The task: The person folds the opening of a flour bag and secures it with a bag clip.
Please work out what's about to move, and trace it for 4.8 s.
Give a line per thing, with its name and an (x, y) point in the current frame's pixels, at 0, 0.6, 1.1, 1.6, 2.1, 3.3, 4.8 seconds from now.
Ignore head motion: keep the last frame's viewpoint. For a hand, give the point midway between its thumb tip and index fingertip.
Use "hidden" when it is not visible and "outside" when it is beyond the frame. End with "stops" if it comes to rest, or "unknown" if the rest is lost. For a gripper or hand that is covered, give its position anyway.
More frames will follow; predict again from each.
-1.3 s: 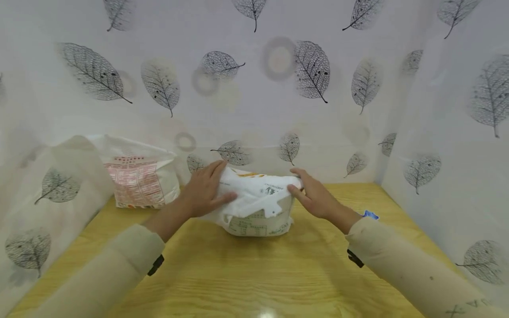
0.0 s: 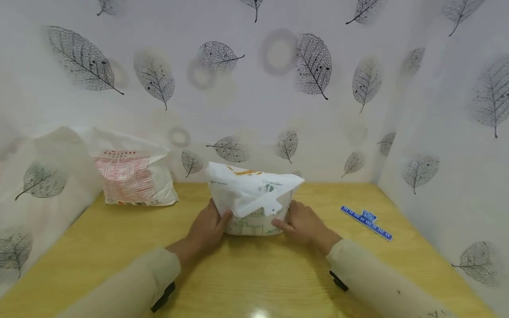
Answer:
green-printed flour bag with white clip: (254, 201) (254, 198) (254, 194) (256, 190) (257, 187) (258, 179) (257, 171)
left hand: (226, 204) (227, 205) (229, 201) (230, 201) (231, 196) (234, 193) (233, 188)
right hand: (271, 215) (276, 214) (280, 211) (281, 208) (282, 205) (282, 196) (279, 198)

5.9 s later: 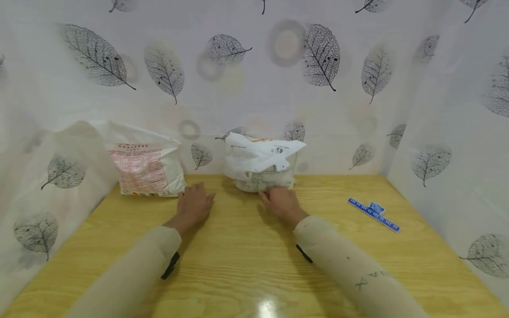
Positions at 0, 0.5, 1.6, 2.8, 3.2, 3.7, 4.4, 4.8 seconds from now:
red-printed flour bag: (147, 163) (147, 163) (147, 163) hidden hidden (150, 166) (161, 176) (170, 177)
left hand: (207, 189) (189, 191) (136, 194) unknown
right hand: (263, 198) (252, 203) (218, 208) (186, 196) (185, 196) (185, 204) (193, 209) (206, 212)

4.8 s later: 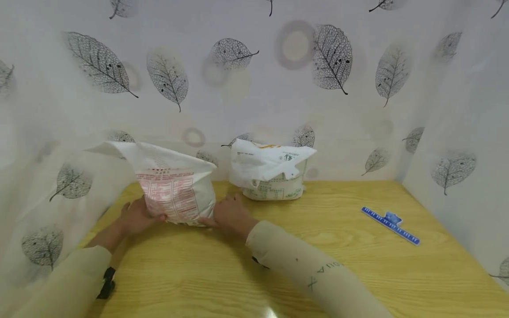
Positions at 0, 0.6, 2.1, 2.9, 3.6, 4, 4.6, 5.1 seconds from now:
red-printed flour bag: (174, 186) (181, 189) (203, 197) (217, 200) (227, 200) (233, 201) (242, 200) (248, 201)
left hand: (163, 205) (166, 208) (191, 222) (204, 225) (213, 225) (218, 224) (226, 223) (230, 223)
right hand: (211, 222) (219, 225) (243, 235) (256, 237) (266, 238) (271, 238) (277, 239) (284, 241)

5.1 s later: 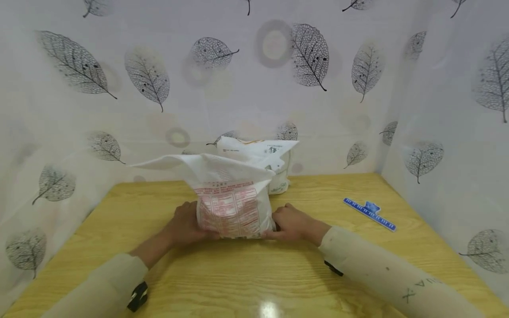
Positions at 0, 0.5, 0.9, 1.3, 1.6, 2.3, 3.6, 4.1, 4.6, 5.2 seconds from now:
red-printed flour bag: (233, 198) (243, 199) (252, 196) (253, 196) (252, 196) (250, 196) (248, 196) stops
left hand: (216, 220) (226, 222) (233, 219) (233, 218) (223, 210) (200, 175) (241, 156) (229, 149) (242, 138) (244, 150)
right hand: (270, 234) (280, 234) (286, 233) (287, 232) (288, 227) (303, 175) (257, 166) (249, 158) (260, 156) (270, 165)

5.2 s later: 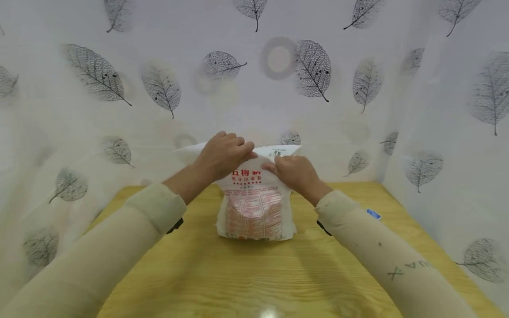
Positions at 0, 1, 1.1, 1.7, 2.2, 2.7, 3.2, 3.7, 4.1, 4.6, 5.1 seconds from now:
blue bag clip: (374, 214) (374, 214) (374, 214) (374, 214) (365, 220) (358, 212) (329, 181) (318, 178) (317, 182) (300, 179) (282, 174)
right hand: (274, 170) (297, 179) (303, 179) (352, 199) (370, 217) (358, 204) (335, 179) (323, 174) (321, 177) (306, 174) (290, 168)

